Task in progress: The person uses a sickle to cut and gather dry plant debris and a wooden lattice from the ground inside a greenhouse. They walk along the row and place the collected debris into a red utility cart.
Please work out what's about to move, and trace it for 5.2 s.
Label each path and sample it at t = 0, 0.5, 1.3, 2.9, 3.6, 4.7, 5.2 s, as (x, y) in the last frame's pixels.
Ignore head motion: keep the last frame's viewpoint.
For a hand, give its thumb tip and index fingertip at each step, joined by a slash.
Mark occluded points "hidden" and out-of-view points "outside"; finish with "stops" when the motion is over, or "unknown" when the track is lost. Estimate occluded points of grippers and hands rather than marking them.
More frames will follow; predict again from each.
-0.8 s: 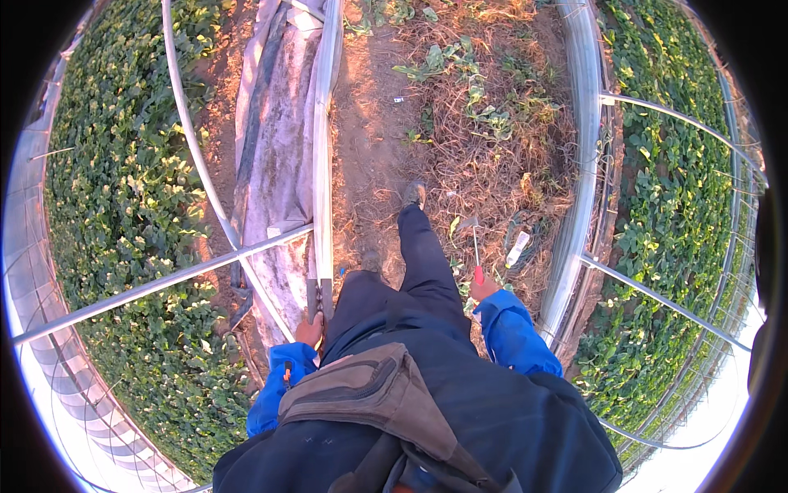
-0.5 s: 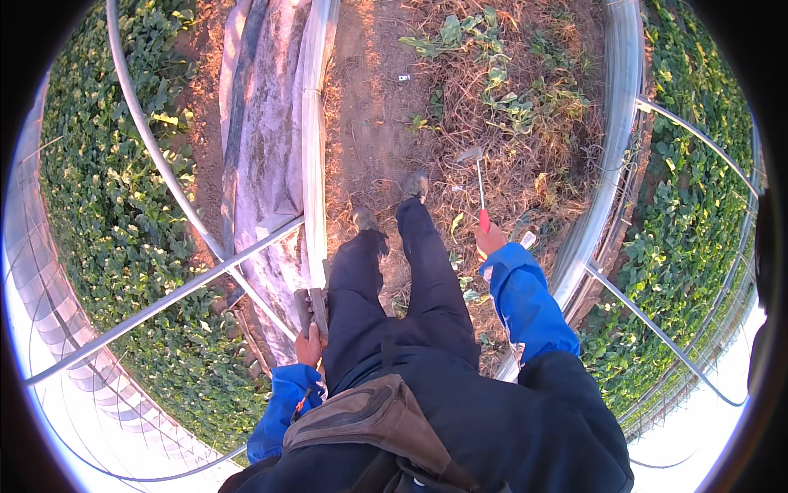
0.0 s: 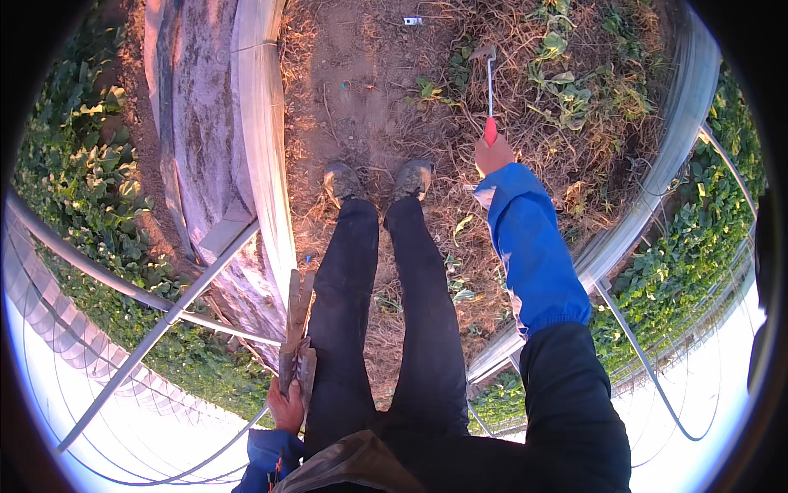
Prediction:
red-handled sickle: (490, 99) (477, 127) (495, 132) (434, 111) (490, 119) (465, 159) (433, 131)
bunch of wooden slats: (297, 339) (294, 342) (294, 334) (290, 332) (286, 325) stops
left hand: (295, 381)/(290, 379) (289, 376)/(282, 372) (290, 379)/(284, 372) (283, 374)/(281, 368) (274, 366)/(276, 362) (276, 358)/(278, 356) (279, 353)/(278, 350)
right hand: (480, 142)/(489, 141) (476, 173)/(487, 166) (495, 172)/(505, 165) (429, 160)/(432, 161) (471, 160)/(477, 160) (452, 201)/(457, 201) (430, 175)/(434, 170)

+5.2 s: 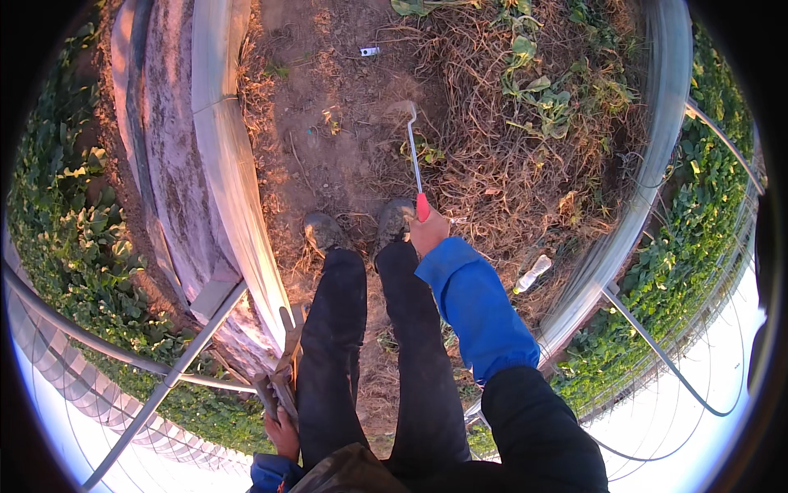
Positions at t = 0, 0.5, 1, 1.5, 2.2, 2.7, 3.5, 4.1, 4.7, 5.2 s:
red-handled sickle: (416, 165) (472, 216) (534, 298) (600, 191) (638, 49) hidden hidden hidden hidden hidden
bunch of wooden slats: (282, 373) (281, 370) (253, 363) (217, 282) (185, 24) hidden hidden hidden hidden hidden
left hand: (280, 407)/(279, 403) (278, 398)/(285, 395) (264, 389)/(266, 388) (242, 327)/(246, 321) (145, 78)/(157, 100) unknown
right hand: (417, 213)/(422, 206) (464, 273)/(473, 261) (508, 343)/(505, 343) (564, 274)/(566, 271) (631, 120)/(627, 136) outside unknown

